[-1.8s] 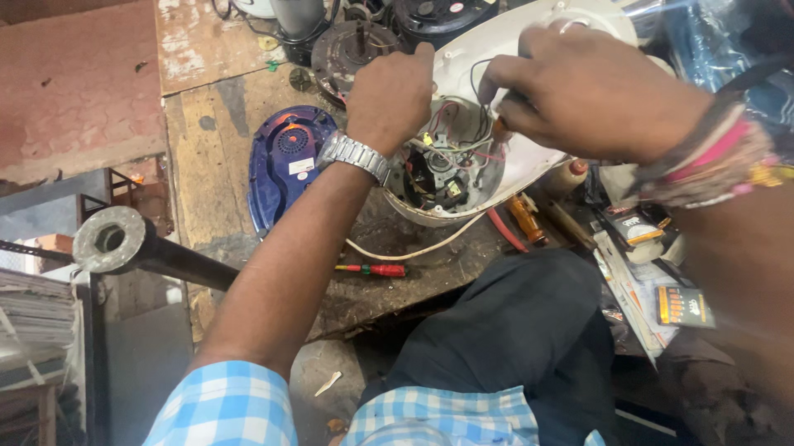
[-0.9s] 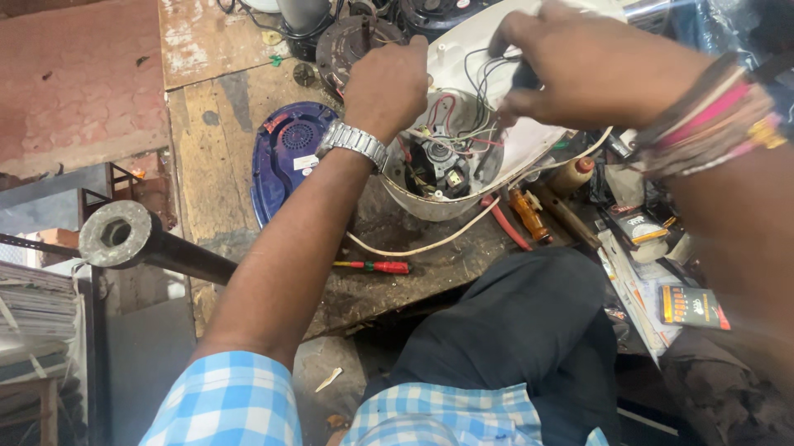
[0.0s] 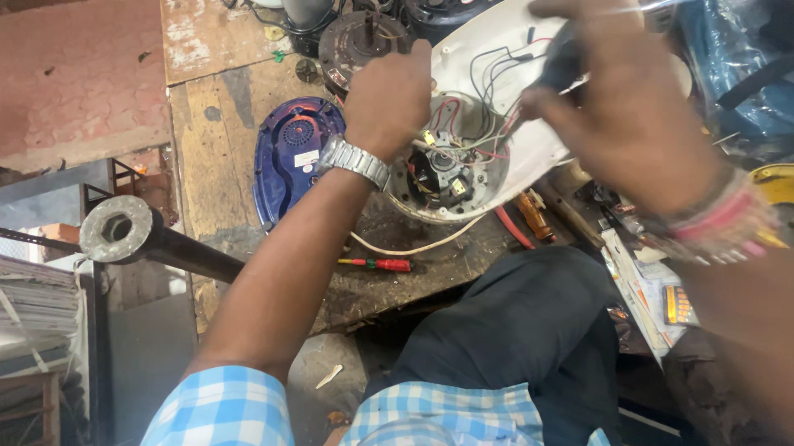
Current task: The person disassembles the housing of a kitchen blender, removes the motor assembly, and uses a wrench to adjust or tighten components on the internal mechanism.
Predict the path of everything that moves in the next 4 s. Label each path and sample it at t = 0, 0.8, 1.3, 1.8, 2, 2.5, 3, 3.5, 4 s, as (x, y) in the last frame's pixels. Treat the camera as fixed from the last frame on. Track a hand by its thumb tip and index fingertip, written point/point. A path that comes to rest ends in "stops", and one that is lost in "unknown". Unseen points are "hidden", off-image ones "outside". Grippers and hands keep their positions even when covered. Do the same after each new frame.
large white blender housing: (509, 105) (548, 118) (545, 134) (547, 136) (542, 131) (542, 125) (518, 86) (507, 68) (512, 66)
large screwdriver with amber and black handle: (521, 111) (446, 189) (448, 207) (458, 207) (459, 197) (433, 199) (444, 155) (448, 170) (442, 165)
blender motor with wires: (443, 164) (431, 193) (438, 189) (443, 180) (443, 172) (452, 154) (432, 160) (438, 168) (433, 167)
left hand: (426, 82)/(414, 66) (440, 106)/(432, 87) (455, 100)/(452, 85) (462, 100)/(453, 86) (453, 99)/(449, 80) (454, 100)/(444, 79) (451, 76)/(418, 57) (429, 71)/(418, 54) (425, 50)/(412, 36)
right hand: (530, 101)/(546, 12) (443, 205)/(425, 151) (451, 223)/(433, 184) (463, 242)/(421, 226) (459, 241)/(422, 221) (433, 238)/(399, 221) (432, 114)/(412, 116) (449, 154)/(481, 120) (441, 166)/(416, 126)

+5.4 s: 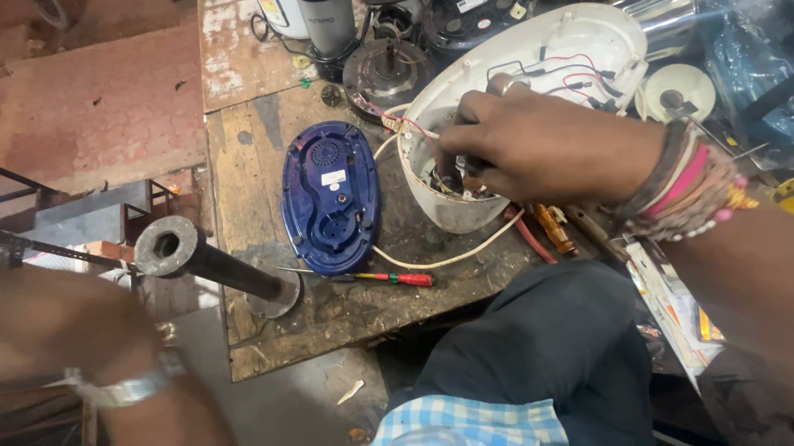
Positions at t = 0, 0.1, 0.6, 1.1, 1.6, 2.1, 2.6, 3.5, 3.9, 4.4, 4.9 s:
large white blender housing: (515, 81) (515, 81) (528, 67) (527, 72) (524, 73) (520, 70) (526, 78) (516, 81) (512, 118) (530, 156) (493, 185)
large screwdriver with amber and black handle: (447, 164) (447, 162) (454, 121) (455, 125) (456, 129) (460, 140) (464, 151) (473, 124) (537, 123) (756, 131) (664, 184)
blender motor with wires: (462, 171) (462, 171) (463, 160) (465, 178) (460, 176) (459, 164) (461, 174) (460, 164) (459, 145) (452, 154) (450, 153)
right hand: (458, 192)/(433, 155) (459, 182)/(451, 150) (469, 139)/(486, 113) (466, 165)/(443, 135) (457, 154)/(452, 115) (464, 134)/(489, 119) (455, 175)/(434, 141) (479, 150)/(481, 117) (565, 123)/(571, 73) (693, 176)/(755, 133) (665, 232)/(688, 179)

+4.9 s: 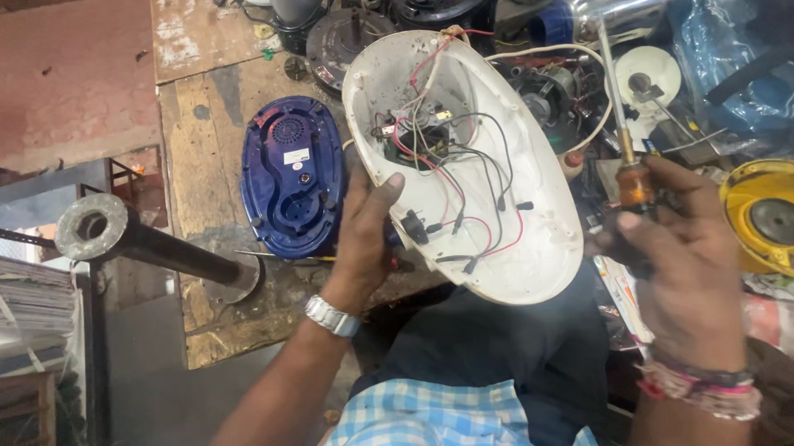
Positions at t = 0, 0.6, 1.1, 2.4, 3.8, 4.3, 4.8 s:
large white blender housing: (462, 167) (463, 159) (451, 151) (489, 136) (500, 118) (345, 45) outside
large screwdriver with amber and black handle: (630, 167) (635, 147) hidden hidden hidden (492, 156) (504, 156)
left hand: (400, 187)/(385, 147) (383, 168)/(372, 107) (360, 156)/(363, 99) (408, 121)/(383, 62) (345, 11)/(365, 2) unknown
right hand: (628, 217)/(654, 162) (570, 211)/(637, 140) (513, 164)/(516, 143) (517, 172)/(501, 153) (490, 181)/(496, 165) (492, 176)/(507, 154) (493, 177)/(508, 165)

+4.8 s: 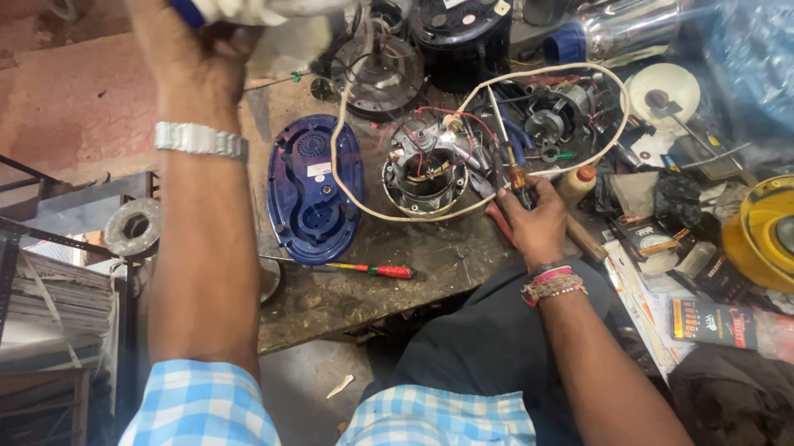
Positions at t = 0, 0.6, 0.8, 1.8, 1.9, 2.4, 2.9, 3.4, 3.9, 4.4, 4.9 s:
large white blender housing: (273, 22) (252, 47) (244, 77) (273, 86) (283, 78) stops
large screwdriver with amber and black handle: (515, 171) (515, 170) (514, 169) (518, 170) (523, 169) (524, 169) (532, 168) (546, 167) (540, 163) (529, 170) (545, 174)
cream power cord: (546, 173) (546, 173) (546, 173) (546, 173) (546, 173) (465, 208) (473, 178) (483, 59) (470, 44) (478, 123) (478, 112)
left hand: outside (199, 55)/(207, 39) (213, 101)/(194, 74) (267, 135)/(214, 133) (294, 145)/(249, 132) (391, 233)/(398, 214) (389, 192)/(381, 183) (373, 65)/(368, 58) (357, 73)/(359, 67) (367, 166)/(371, 141) (398, 250)/(396, 231)
right hand: (503, 191)/(518, 180) (503, 193)/(520, 183) (504, 191)/(519, 182) (508, 190)/(518, 180) (510, 188)/(521, 179) (512, 190)/(530, 183) (515, 184)/(534, 178) (525, 182)/(545, 179) (521, 180)/(540, 177) (514, 184)/(538, 177) (521, 196)/(553, 185)

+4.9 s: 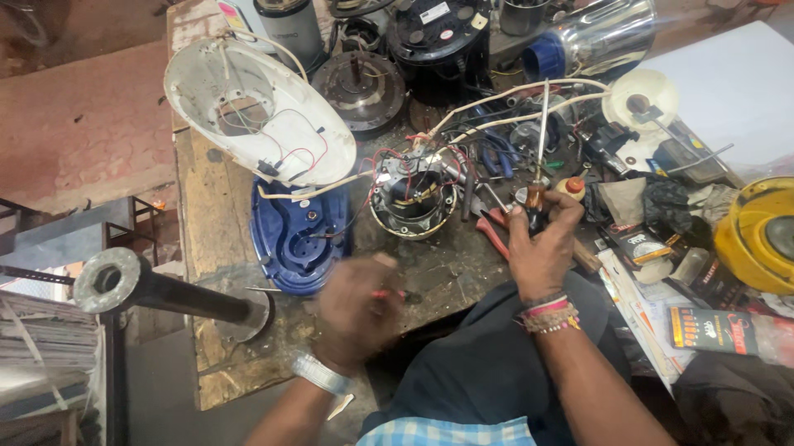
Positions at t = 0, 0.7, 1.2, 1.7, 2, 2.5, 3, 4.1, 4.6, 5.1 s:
large screwdriver with amber and black handle: (536, 188) (506, 188) (498, 190) stops
left hand: (389, 280)/(385, 262) (400, 238)/(381, 211) (430, 205)/(351, 128) (416, 212)/(365, 147) (371, 219)/(359, 201) (377, 223)/(368, 206) (420, 283)/(420, 286) (435, 200)/(353, 126) (437, 198)/(371, 125) (433, 205)/(364, 122)
right hand: (513, 211)/(545, 197) (482, 229)/(485, 214) (452, 239)/(461, 212) (463, 219)/(467, 203) (453, 184)/(456, 165) (450, 185)/(453, 165) (429, 290)/(423, 268) (439, 231)/(449, 211) (444, 228)/(447, 213) (439, 234)/(443, 220)

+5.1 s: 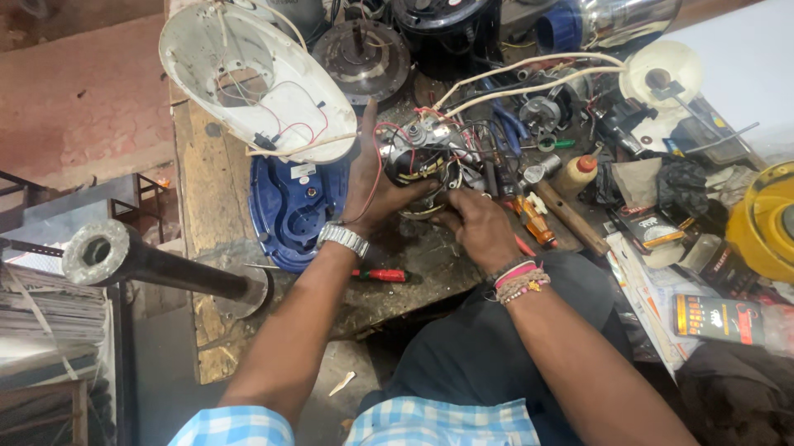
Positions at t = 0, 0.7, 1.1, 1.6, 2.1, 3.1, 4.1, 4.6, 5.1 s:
blender motor with wires: (416, 151) (415, 150) (396, 115) (379, 192) (407, 202) (428, 215) (418, 213) stops
small white motor mounting cup: (428, 201) (429, 202) (437, 181) (415, 131) (417, 129) (433, 113) stops
left hand: (434, 187)/(363, 98) (434, 182)/(369, 105) (414, 139)/(350, 64) (381, 178)/(352, 147) (418, 212)/(347, 164) (391, 94)/(348, 74) (381, 231)/(350, 199) (408, 255)/(376, 215) (410, 256)/(379, 215)
right hand: (439, 218)/(445, 204) (453, 214)/(451, 200) (458, 205)/(457, 196) (449, 170)/(448, 148) (426, 223)/(450, 175) (422, 242)/(469, 169) (463, 192)/(469, 177) (468, 190)/(471, 177) (470, 196)/(468, 178)

